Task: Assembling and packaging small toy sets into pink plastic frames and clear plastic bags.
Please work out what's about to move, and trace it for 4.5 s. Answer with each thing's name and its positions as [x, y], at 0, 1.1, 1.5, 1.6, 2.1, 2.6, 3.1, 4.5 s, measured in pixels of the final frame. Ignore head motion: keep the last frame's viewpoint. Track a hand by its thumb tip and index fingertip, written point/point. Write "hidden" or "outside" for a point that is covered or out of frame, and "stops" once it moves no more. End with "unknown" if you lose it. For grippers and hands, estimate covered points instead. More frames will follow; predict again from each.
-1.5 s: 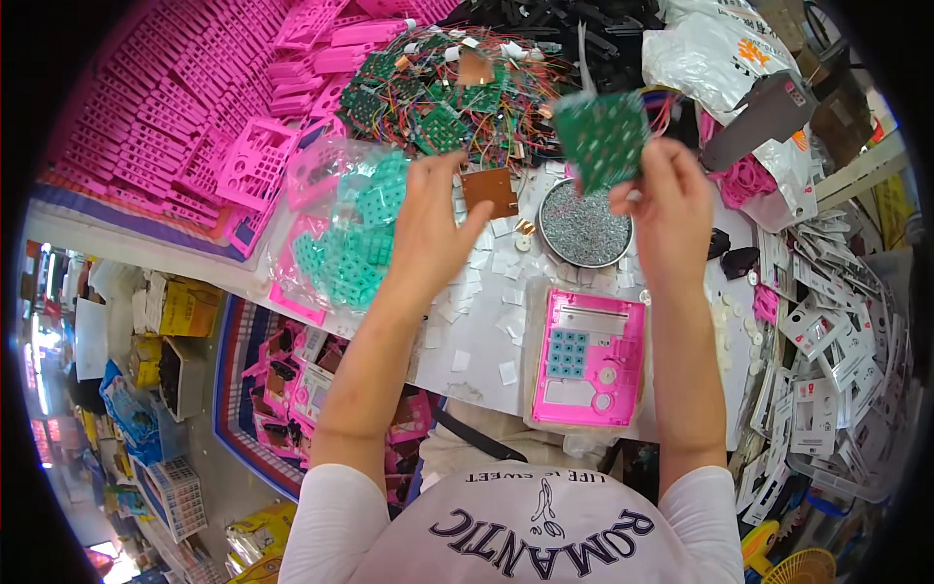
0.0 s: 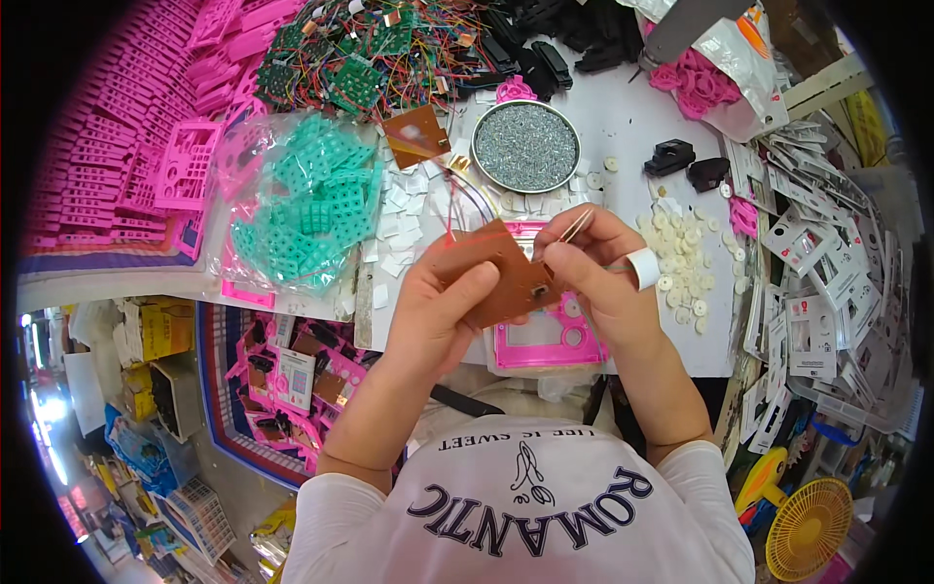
brown and green circuit board with wires: [493, 274] [485, 289] [408, 276] [411, 295] [542, 367] [552, 313] [533, 291] [530, 286]
white paper strip: [641, 267] [575, 278] hidden hidden hidden hidden hidden hidden
left hand: [476, 261]/[485, 225] [457, 269]/[481, 246] [414, 275]/[407, 240] [429, 289]/[423, 265] [545, 378]/[557, 357] [523, 385]/[540, 346] [501, 398]/[501, 363] [528, 144]/[508, 146]
right hand: [554, 248]/[543, 230] [517, 285]/[522, 267] [648, 354]/[616, 387] [714, 379]/[680, 394] [555, 396]/[535, 307] [558, 300]/[547, 280] [536, 279]/[534, 247] [778, 250]/[771, 206]

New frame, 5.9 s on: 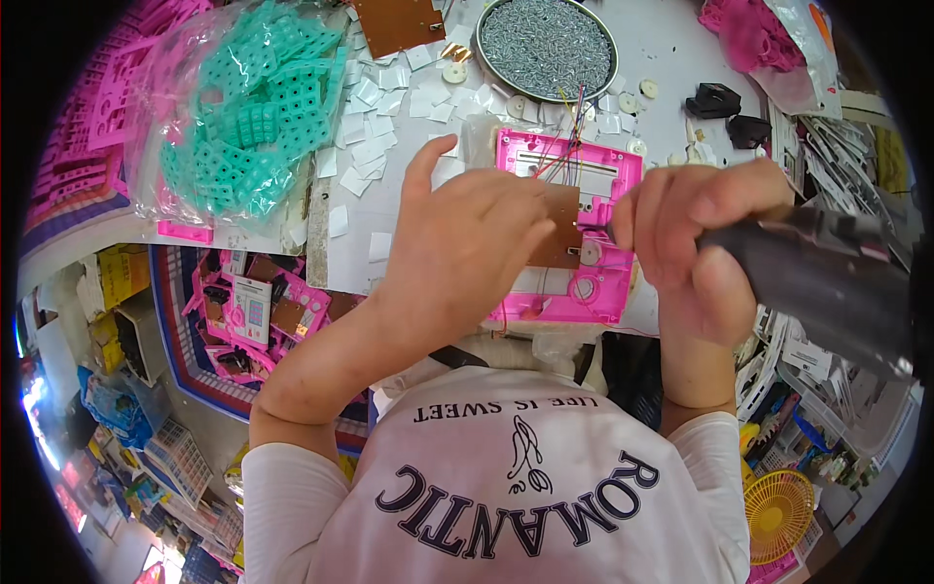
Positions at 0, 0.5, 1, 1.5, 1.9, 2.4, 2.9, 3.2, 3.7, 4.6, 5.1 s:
gray electric screwdriver: [795, 274] [769, 253] [789, 291] [758, 300] [725, 366] [778, 333] [766, 254] [730, 217] [754, 150] [805, 109] [823, 93]
left hand: [541, 245]/[525, 245] [531, 273]/[521, 266] [550, 250]/[552, 240] [535, 44]/[516, 44] [558, 120]/[537, 106] [524, 279]/[522, 266] [523, 292]/[513, 253] [515, 291]/[510, 253] [531, 313]/[531, 296] [512, 262]/[512, 252] [500, 266]/[513, 255]
right hand: [709, 272]/[711, 199] [602, 225]/[635, 200] [757, 351]/[738, 245] [657, 332]/[642, 247] [557, 348]/[584, 303] [683, 399]/[689, 307] [620, 268]/[623, 193] [538, 217]/[563, 182] [647, 146]/[649, 46] [544, 256]/[540, 242] [543, 263]/[539, 242]

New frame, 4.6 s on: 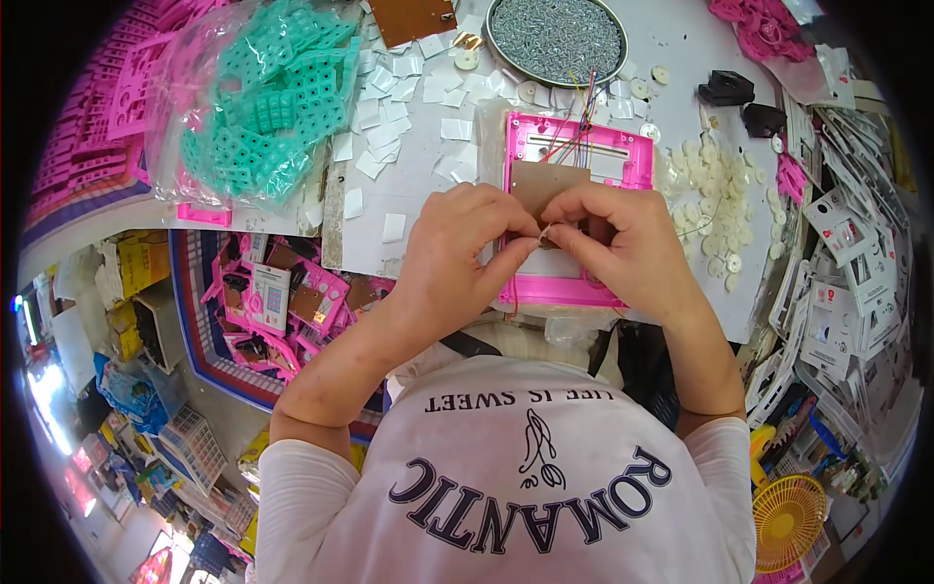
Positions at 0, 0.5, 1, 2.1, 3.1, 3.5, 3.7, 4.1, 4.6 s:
gray electric screwdriver: [811, 86] [829, 70] stops
left hand: [525, 244]/[525, 232] [514, 248]/[526, 236] [512, 251]/[519, 243] [514, 266]/[520, 245] [538, 258]/[528, 260] [516, 262]/[522, 253] [515, 261]/[519, 253] [502, 219]/[486, 205] [488, 307]/[478, 307]
right hand: [557, 237]/[554, 223] [557, 245]/[552, 222] [557, 247]/[557, 218] [548, 268]/[557, 260] [551, 286]/[555, 276] [553, 288]/[549, 269] [551, 287]/[547, 268] [559, 297]/[546, 274] [567, 297]/[545, 255]

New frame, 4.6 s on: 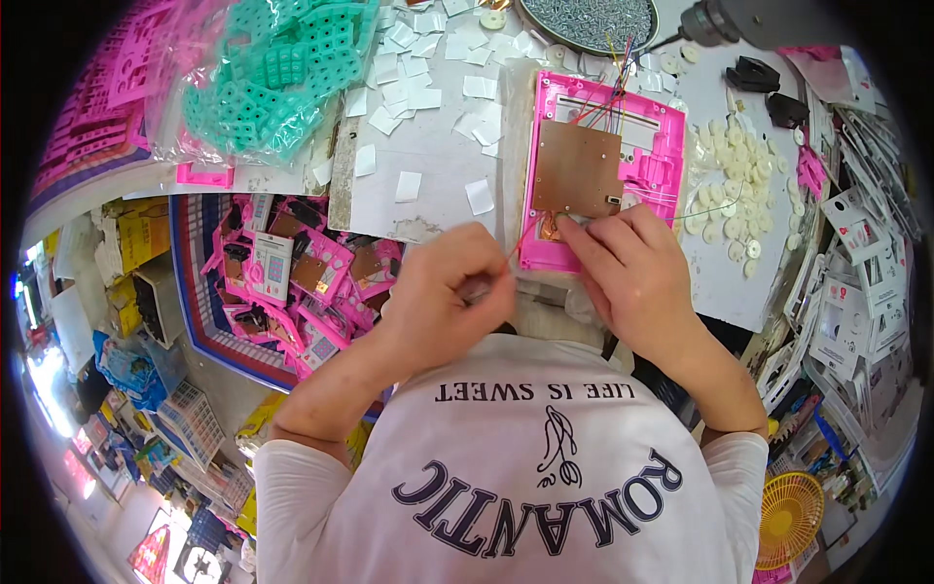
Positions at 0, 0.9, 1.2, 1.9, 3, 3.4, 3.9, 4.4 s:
left hand: [506, 276]/[496, 275] [566, 220]/[569, 214] [560, 246]/[586, 227] [512, 278]/[559, 231] [584, 307]/[628, 276] [586, 313]/[632, 277] [598, 292]/[632, 268] [583, 100]/[577, 88]
right hand: [588, 269]/[568, 223] [598, 288]/[599, 223] [642, 234]/[645, 208] [651, 287]/[662, 276] [642, 282]/[652, 263] [648, 306]/[652, 277] [607, 125]/[629, 129] [616, 122]/[631, 126]

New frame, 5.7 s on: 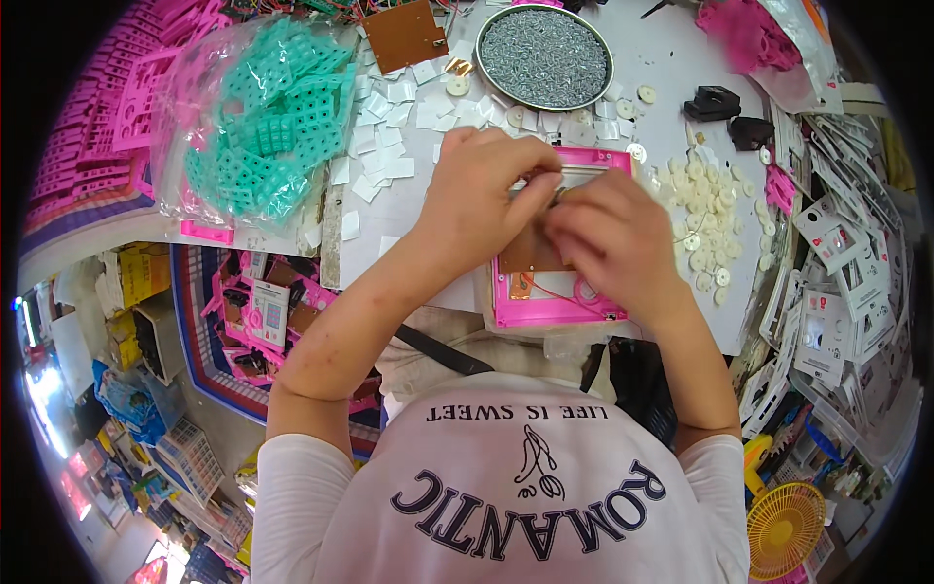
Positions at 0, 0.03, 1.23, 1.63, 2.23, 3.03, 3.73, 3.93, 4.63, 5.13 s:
left hand: [540, 181]/[546, 173] [544, 181]/[548, 173] [527, 161]/[512, 145] [553, 168]/[550, 162] [542, 167]/[536, 161] [555, 173]/[553, 169] [569, 215]/[572, 203] [566, 186]/[566, 178] stops
right hand: [562, 231]/[554, 217] [559, 246]/[545, 234] [603, 168]/[606, 153] [616, 161]/[619, 146] [603, 164]/[593, 156] [590, 244]/[591, 233] [598, 245]/[600, 233] [607, 238]/[606, 227] [601, 212]/[602, 200] [614, 230]/[594, 203]

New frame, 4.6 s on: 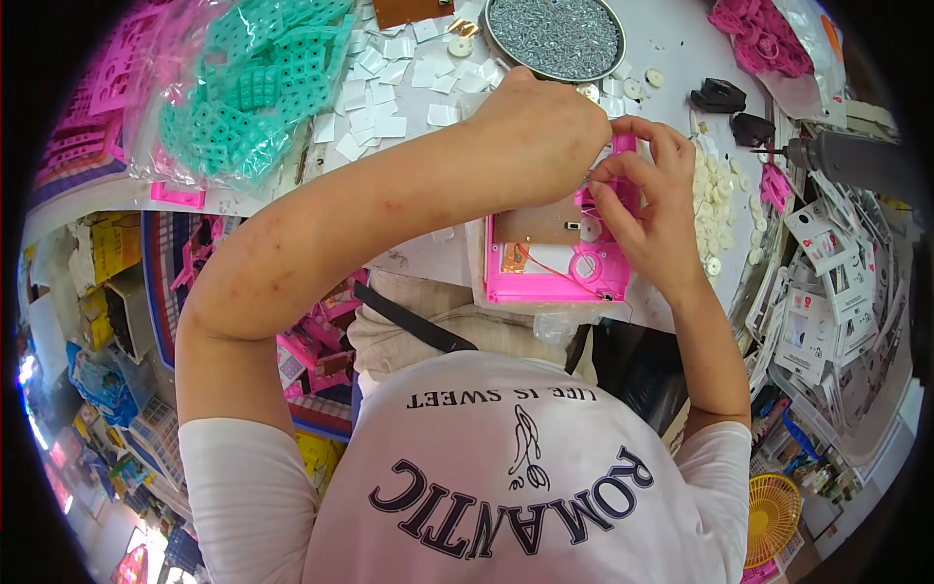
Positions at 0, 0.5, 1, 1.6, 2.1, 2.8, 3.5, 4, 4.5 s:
left hand: [572, 158]/[561, 154] [575, 160]/[566, 157] [573, 154]/[566, 150] [541, 114]/[547, 96] [623, 389]/[652, 374] [465, 127]/[471, 92] [552, 172]/[553, 164] [527, 193]/[541, 185] [518, 187]/[527, 179]
right hand: [602, 191]/[604, 179] [614, 210]/[597, 180] [593, 221]/[585, 182] [625, 230]/[611, 192] [633, 276]/[614, 260] [529, 123]/[535, 108] [576, 202]/[581, 145] [674, 85]/[677, 50] [712, 32]/[715, 12]

